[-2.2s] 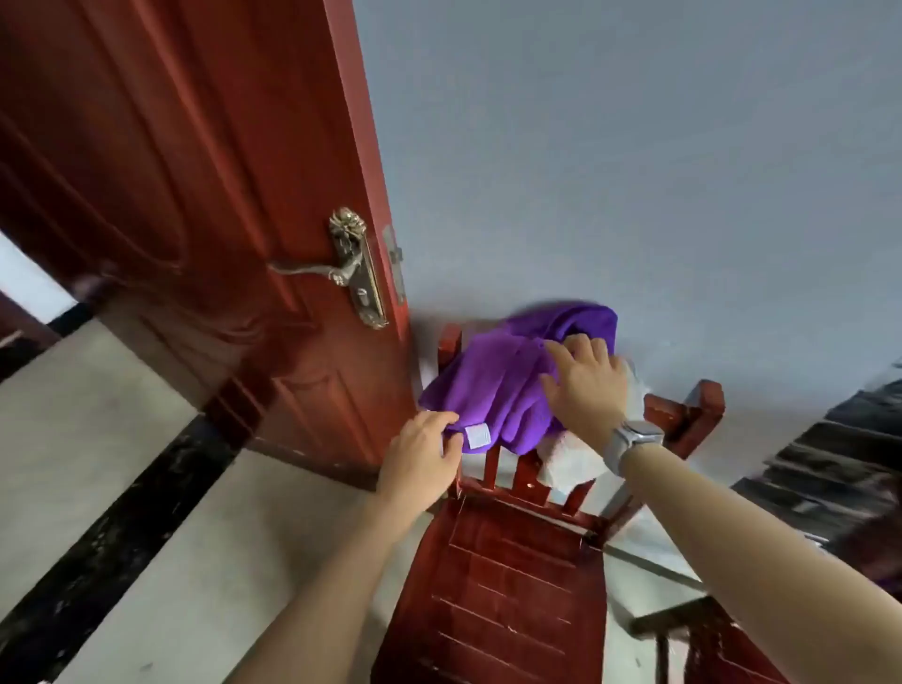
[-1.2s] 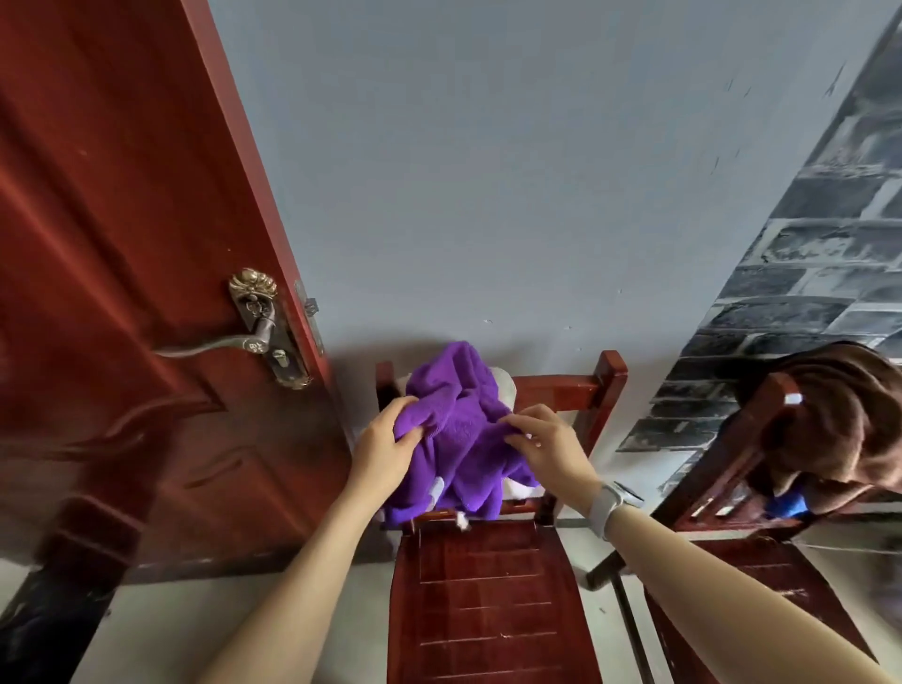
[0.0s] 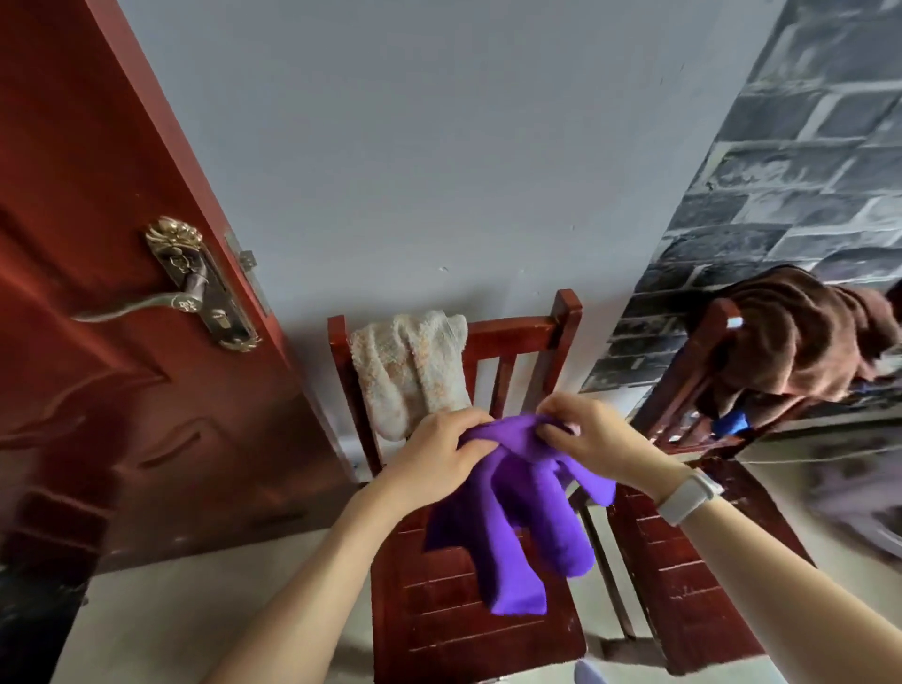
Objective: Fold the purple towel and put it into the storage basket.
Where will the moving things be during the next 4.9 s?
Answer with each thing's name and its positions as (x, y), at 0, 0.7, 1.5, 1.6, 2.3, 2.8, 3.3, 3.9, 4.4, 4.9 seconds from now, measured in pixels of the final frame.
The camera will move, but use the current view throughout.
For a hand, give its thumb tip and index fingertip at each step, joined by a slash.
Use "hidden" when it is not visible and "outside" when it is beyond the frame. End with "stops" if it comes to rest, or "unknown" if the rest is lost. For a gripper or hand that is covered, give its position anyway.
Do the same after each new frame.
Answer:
purple towel: (516, 501) (488, 479) (492, 497) (486, 490) (529, 460) (487, 487) (508, 477) (512, 555) (488, 489) (468, 551)
left hand: (492, 434)/(502, 424) (522, 409)/(520, 409) (519, 393)/(515, 398) (530, 389)/(531, 400) (507, 423)/(502, 389) (490, 405)/(496, 410) (382, 424)/(396, 410) (410, 515)/(406, 504) (361, 483)/(367, 469) (357, 607)/(380, 594)
right hand: (537, 429)/(531, 426) (495, 492)/(498, 469) (535, 459)/(523, 438) (521, 465)/(515, 435) (520, 396)/(507, 391) (529, 431)/(509, 457) (608, 425)/(596, 433) (632, 511)/(616, 516) (621, 464)/(615, 454) (590, 597)/(586, 595)

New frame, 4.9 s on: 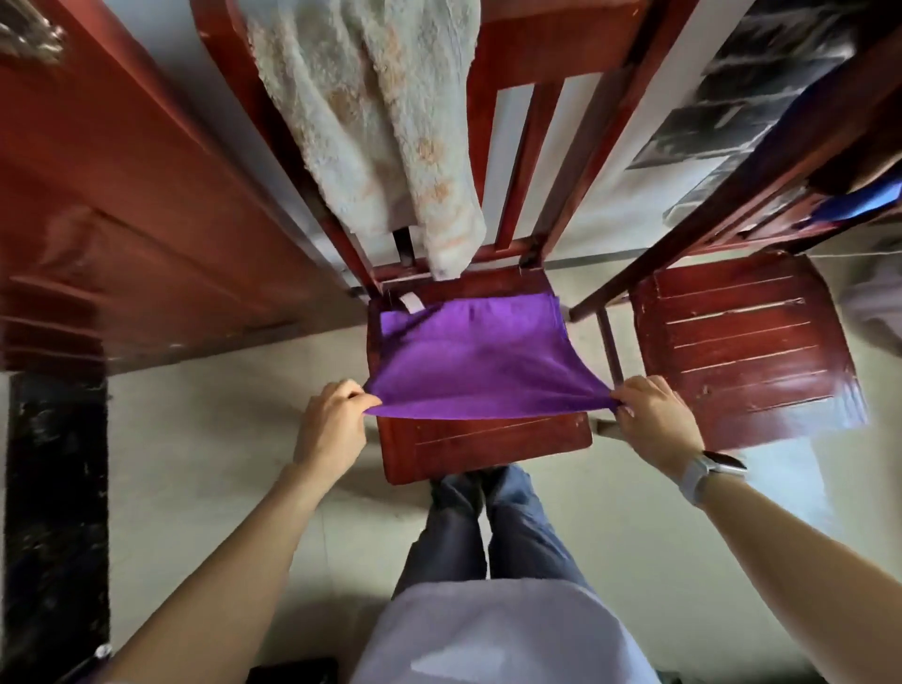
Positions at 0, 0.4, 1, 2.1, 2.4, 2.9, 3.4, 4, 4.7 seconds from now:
purple towel: (476, 360) (478, 397) (477, 392) (477, 392) (477, 391) (479, 394) (500, 431) (585, 402) (669, 395)
left hand: (348, 419)/(374, 405) (391, 473)/(403, 467) (397, 329)/(395, 305) (398, 330)/(397, 332) (401, 330)/(403, 330) (393, 342)/(393, 339) (358, 413)/(359, 407) (315, 360)/(302, 388) (238, 309)/(257, 329)
right hand: (620, 406)/(613, 402) (589, 483)/(574, 478) (552, 322)/(543, 297) (557, 317)/(554, 314) (552, 322)/(547, 319) (578, 324)/(570, 323) (663, 339)/(637, 336) outside outside

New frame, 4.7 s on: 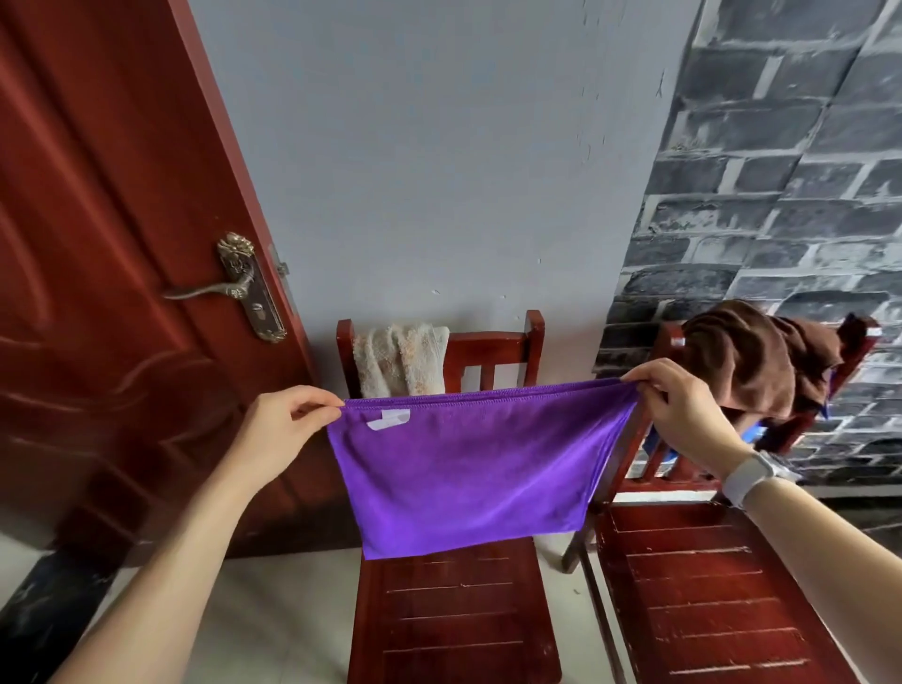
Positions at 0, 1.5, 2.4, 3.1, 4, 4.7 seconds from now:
purple towel: (476, 468) (466, 457) (436, 434) (449, 601) (445, 548) (449, 554)
left hand: (336, 412)/(345, 408) (331, 429)/(341, 427) (329, 451)/(343, 447) outside (368, 542)/(376, 536) (374, 533)/(376, 531)
right hand: (648, 387)/(626, 381) (597, 422)/(580, 421) (563, 446)/(551, 440) outside (529, 540)/(523, 533) (526, 531)/(525, 528)

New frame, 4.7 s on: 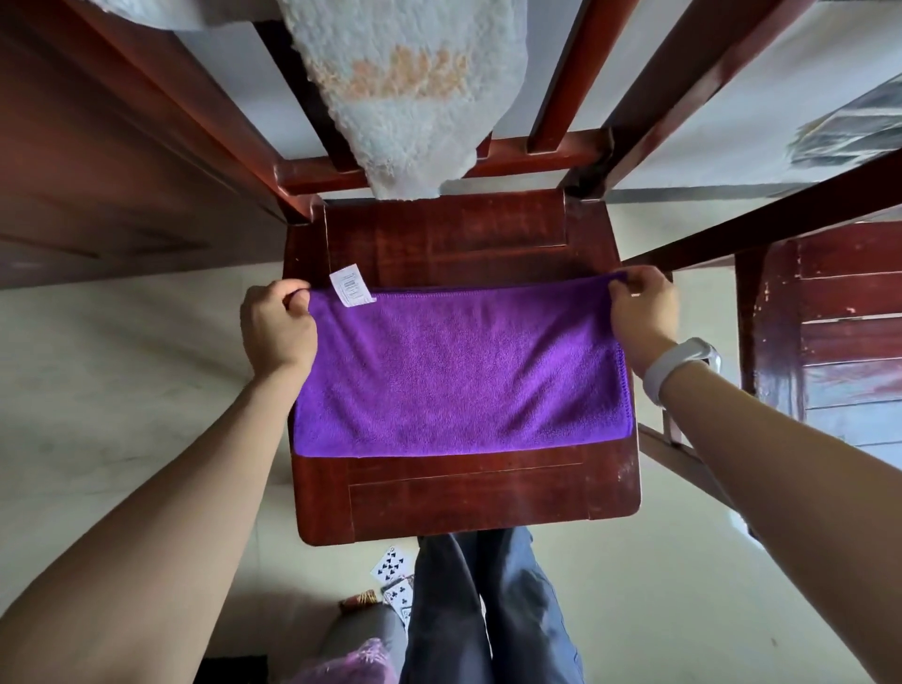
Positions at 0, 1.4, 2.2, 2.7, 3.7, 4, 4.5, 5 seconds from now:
purple towel: (465, 369) (453, 368) (482, 374) (482, 374) (399, 376) (383, 372) (381, 375) (370, 379)
left hand: (296, 292)/(302, 283) (398, 297)/(403, 267) (469, 379)/(461, 323) (508, 401)/(494, 342) (365, 402)/(379, 392) (359, 404)/(355, 401) (350, 426)/(341, 412) (294, 438)/(292, 429)
right hand: (617, 281)/(611, 271) (503, 286)/(495, 266) (598, 350)/(624, 304) (635, 370)/(645, 343) (438, 362)/(444, 350) (399, 316)/(389, 309) (370, 288)/(363, 267) (309, 298)/(304, 274)

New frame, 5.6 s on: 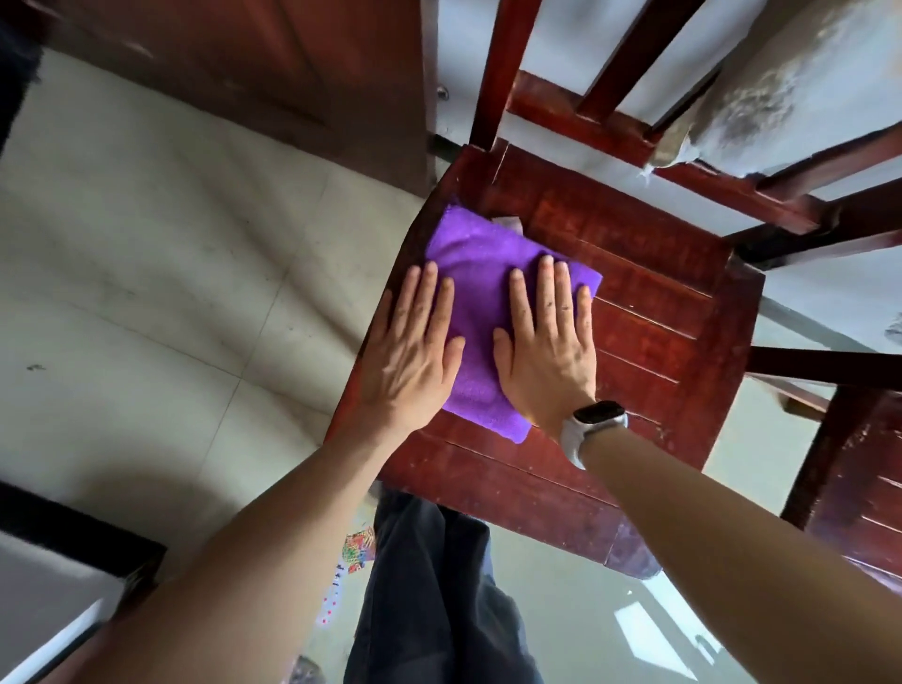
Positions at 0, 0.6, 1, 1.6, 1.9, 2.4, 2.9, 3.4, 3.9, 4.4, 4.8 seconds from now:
purple towel: (486, 322) (486, 322) (477, 336) (550, 350) (548, 353) (657, 496) hidden hidden hidden hidden outside
left hand: (457, 338)/(439, 286) (499, 290)/(499, 239) (487, 267)/(500, 229) (515, 281)/(494, 245) (502, 296)/(479, 285) (621, 435)/(612, 360) unknown
right hand: (503, 328)/(522, 277) (496, 388)/(506, 338) (526, 384)/(546, 389) (638, 374)/(639, 382) (627, 372)/(621, 378) (769, 548)/(781, 523) unknown

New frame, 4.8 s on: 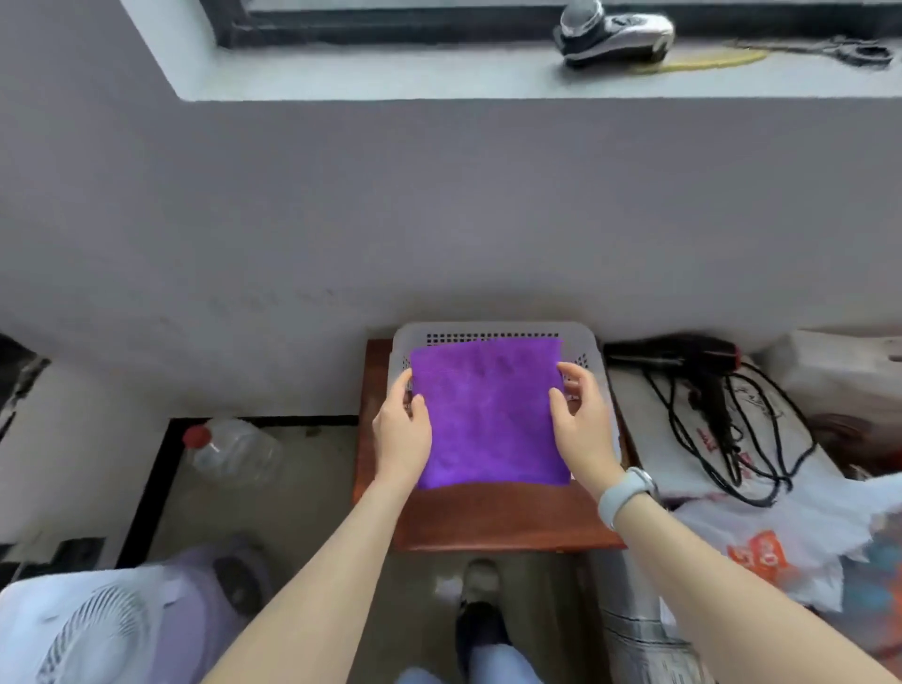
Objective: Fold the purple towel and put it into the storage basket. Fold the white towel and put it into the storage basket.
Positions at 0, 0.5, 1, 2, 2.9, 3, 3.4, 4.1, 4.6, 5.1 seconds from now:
purple towel: (489, 410) (477, 405) (469, 405) (469, 405) hidden hidden hidden hidden hidden hidden
left hand: (416, 396)/(413, 369) (432, 400)/(422, 366) (467, 390)/(444, 361) outside unknown
right hand: (554, 389)/(553, 365) (524, 398)/(520, 377) (491, 410)/(495, 394) outside unknown

